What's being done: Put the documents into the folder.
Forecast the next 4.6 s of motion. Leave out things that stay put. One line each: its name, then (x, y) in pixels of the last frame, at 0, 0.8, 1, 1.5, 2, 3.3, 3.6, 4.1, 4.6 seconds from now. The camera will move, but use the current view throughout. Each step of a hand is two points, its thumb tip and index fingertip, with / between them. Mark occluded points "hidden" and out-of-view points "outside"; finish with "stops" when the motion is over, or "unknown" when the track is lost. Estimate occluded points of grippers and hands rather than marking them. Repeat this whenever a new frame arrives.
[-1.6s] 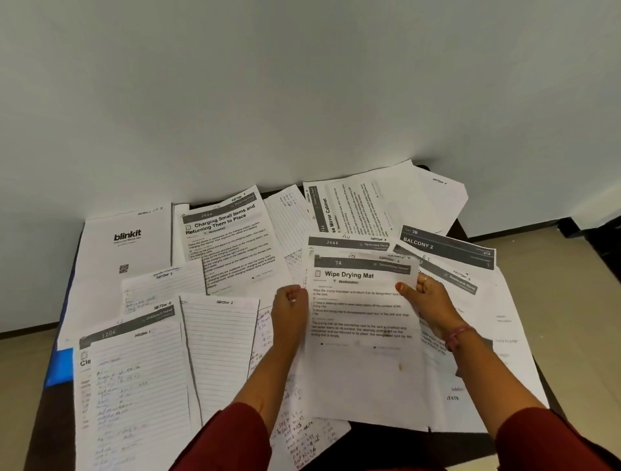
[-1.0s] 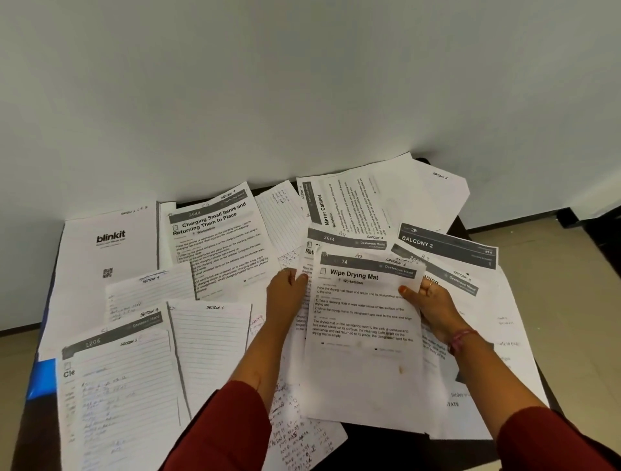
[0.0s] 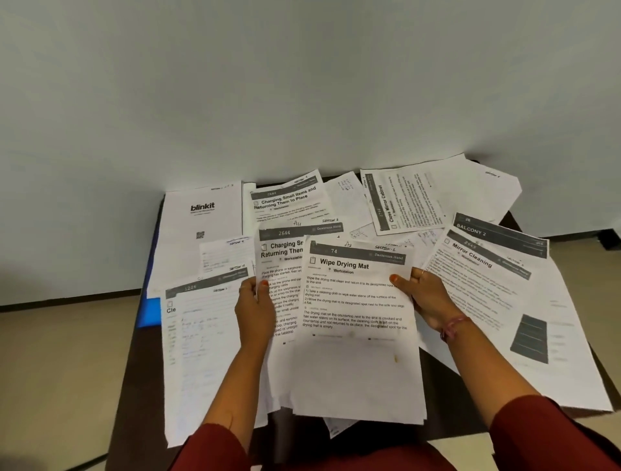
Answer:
paper stack topped by "Wipe Drying Mat" sheet: (358, 328) (311, 371) (311, 371) (310, 371) (291, 351) (274, 332) (277, 333) (293, 309) (305, 308)
printed sheet "Charging Small Items": (303, 313) (280, 347) (280, 348) (280, 347) (278, 340) hidden hidden hidden hidden
printed sheet "Wipe the Coffee Table Clean": (212, 350) (212, 350) (212, 350) (212, 350) (212, 350) (212, 350) (212, 350) (220, 347) (210, 336)
lined sheet with blue handwriting: (215, 357) (215, 357) (215, 357) (215, 357) (215, 357) (215, 357) (215, 357) (220, 359) (185, 369)
left hand: (262, 279)/(265, 280) (242, 333)/(251, 331) (246, 332)/(250, 330) (243, 337)/(247, 330) (234, 331)/(243, 324) (231, 325)/(234, 314) (230, 326)/(230, 316) (174, 332)/(177, 336) (170, 318)/(165, 320)
right hand: (391, 278)/(388, 268) (339, 313)/(335, 299) (338, 319)/(337, 301) (339, 310)/(343, 296) (318, 292)/(326, 278) (299, 292)/(303, 288) (297, 313)/(296, 305) (314, 308)/(315, 302) (325, 315)/(324, 309)

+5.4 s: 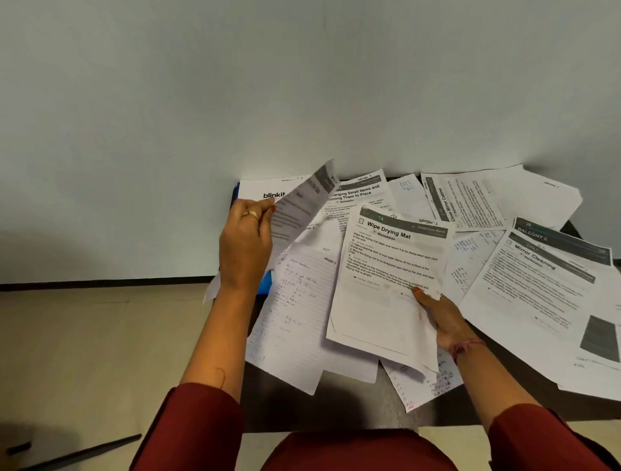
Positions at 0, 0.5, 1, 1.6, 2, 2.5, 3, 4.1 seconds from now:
paper stack topped by "Wipe Drying Mat" sheet: (390, 284) (412, 276) (430, 294) (372, 339) (352, 315) (340, 312) (343, 300) (456, 297)
printed sheet "Wipe the Coffee Table Clean": (286, 225) (321, 210) (332, 303) (332, 318) (333, 318) hidden hidden hidden
left hand: (268, 209)/(267, 203) (283, 178)/(287, 173) (294, 279)/(296, 277) (291, 300)/(296, 295) (291, 299)/(296, 292) (303, 297)/(300, 290) (306, 291)/(306, 279) (432, 296)/(428, 290)
right hand: (413, 289)/(410, 282) (430, 285)/(424, 271) (447, 300)/(438, 289) (393, 316)/(391, 312) (375, 300)/(378, 297) (361, 298)/(374, 286) (377, 276)/(387, 271) (484, 295)/(483, 277)

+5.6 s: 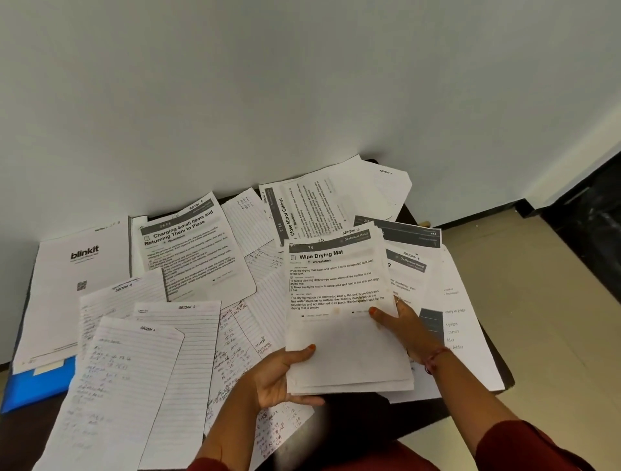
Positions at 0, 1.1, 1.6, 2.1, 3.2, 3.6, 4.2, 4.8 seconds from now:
paper stack topped by "Wipe Drying Mat" sheet: (342, 306) (350, 328) (340, 324) (314, 326) (209, 392) (190, 383) (205, 390) (217, 403)
printed sheet "Mirror Cleaning": (378, 306) (378, 306) (371, 306) (367, 307) (362, 296) stops
left hand: (320, 354)/(325, 358) (309, 316)/(312, 311) (294, 319)/(297, 312) (268, 331)/(272, 321) (158, 397)/(165, 380) (138, 394)/(142, 375) (156, 396)/(158, 382) (170, 402)/(168, 387)
right hand: (372, 306)/(370, 294) (415, 307)/(436, 293) (395, 305)/(416, 290) (382, 296)/(405, 282) (239, 355)/(233, 348) (224, 349)/(221, 340) (232, 327)/(244, 304) (238, 334)/(235, 326)

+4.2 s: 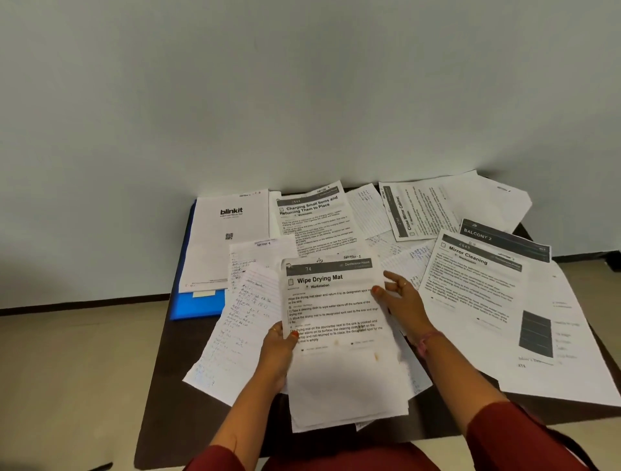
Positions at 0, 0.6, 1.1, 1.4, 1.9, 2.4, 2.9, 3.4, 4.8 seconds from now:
paper stack topped by "Wipe Drying Mat" sheet: (342, 338) (346, 354) (359, 313) (354, 252) (353, 260) (331, 247) (235, 262) (224, 256) (233, 253)
lined sheet with blue handwriting: (244, 335) (244, 335) (244, 335) (244, 335) (244, 335) (244, 335) (244, 335) (249, 344) (298, 350)
mostly blank lined sheet: (306, 332) (306, 332) (306, 332) (306, 332) (306, 332) (306, 332) (306, 332) (316, 324) (361, 344)
lined sheet with short notes: (263, 284) (263, 284) (263, 284) (263, 284) (263, 284) (263, 284) (264, 283) (265, 282) (321, 289)
printed sheet "Charging Small Items": (318, 234) (318, 234) (318, 234) (318, 234) (318, 234) (318, 234) (318, 234) (318, 234) (357, 238)
left hand: (297, 334)/(298, 323) (307, 342)/(301, 332) (321, 315)/(316, 302) (317, 270)/(310, 260) (320, 285)/(306, 271) (295, 276)/(290, 264) (192, 282)/(196, 276) (179, 264)/(184, 260) (190, 261)/(191, 259)
right hand: (374, 289)/(382, 274) (370, 299)/(366, 292) (387, 286)/(384, 275) (395, 239)/(391, 228) (392, 258)/(395, 239) (373, 243)/(367, 243) (267, 264)/(259, 259) (249, 275)/(261, 255) (310, 288)/(318, 266)

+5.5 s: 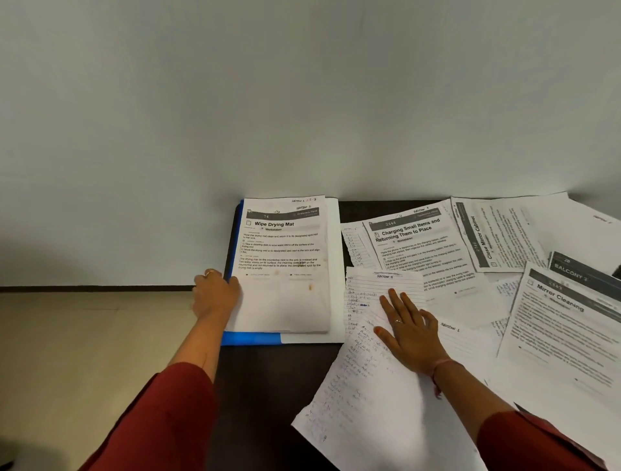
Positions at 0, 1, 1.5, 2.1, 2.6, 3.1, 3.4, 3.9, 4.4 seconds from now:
lined sheet with blue handwriting: (369, 398) (366, 396) (362, 395) (345, 390) stops
mostly blank lined sheet: (432, 393) (430, 403) (430, 404) (442, 402) stops
printed sheet "Mirror Cleaning": (563, 345) (563, 345) (563, 345) (563, 345) (555, 345) (552, 343) (553, 348) (541, 356) (550, 361)
printed sheet "Balcony 2 WS 14": (592, 330) (592, 330) (592, 330) (592, 330) (592, 330) (592, 330) (592, 330) (581, 344) (581, 343)
left hand: (233, 277)/(219, 280) (411, 408)/(383, 350) (418, 383)/(391, 342) (474, 377)/(440, 336) (477, 353)/(433, 317) (502, 358)/(433, 317) (490, 357)/(437, 318) (567, 389)/(515, 335) (535, 369)/(510, 343)
right hand: (382, 327)/(386, 293) (440, 378)/(465, 348) (447, 374)/(458, 344) (501, 342)/(500, 319) (496, 320)/(501, 299) (508, 338)/(496, 322) (546, 347)/(535, 321) outside outside

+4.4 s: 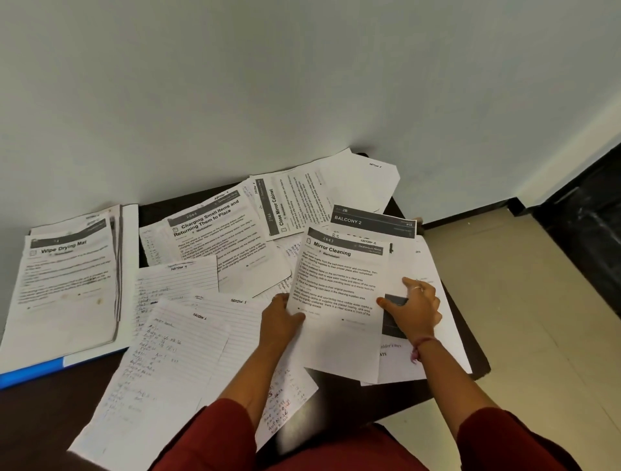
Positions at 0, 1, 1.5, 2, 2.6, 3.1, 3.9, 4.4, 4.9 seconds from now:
printed sheet "Mirror Cleaning": (338, 301) (285, 302) (282, 308) (288, 306) (298, 308) stops
printed sheet "Balcony 2 WS 14": (376, 277) (378, 235) (328, 241) (282, 288) (271, 291) (273, 295) (273, 293) (276, 337) (279, 351)
left hand: (302, 314)/(289, 297) (263, 333)/(227, 307) (245, 281)/(241, 276) (220, 290)/(225, 286) (220, 279)/(222, 289) (222, 282)/(222, 287) (220, 280)/(222, 285) (219, 325)/(220, 334) (219, 341)/(222, 352)
right hand: (380, 298)/(405, 281) (404, 219)/(411, 213) (353, 215)/(354, 211) (303, 268)/(311, 262) (299, 233)/(307, 222) (291, 232)/(298, 221) (286, 236)/(298, 221) (295, 293)/(306, 276) (302, 311)/(312, 295)

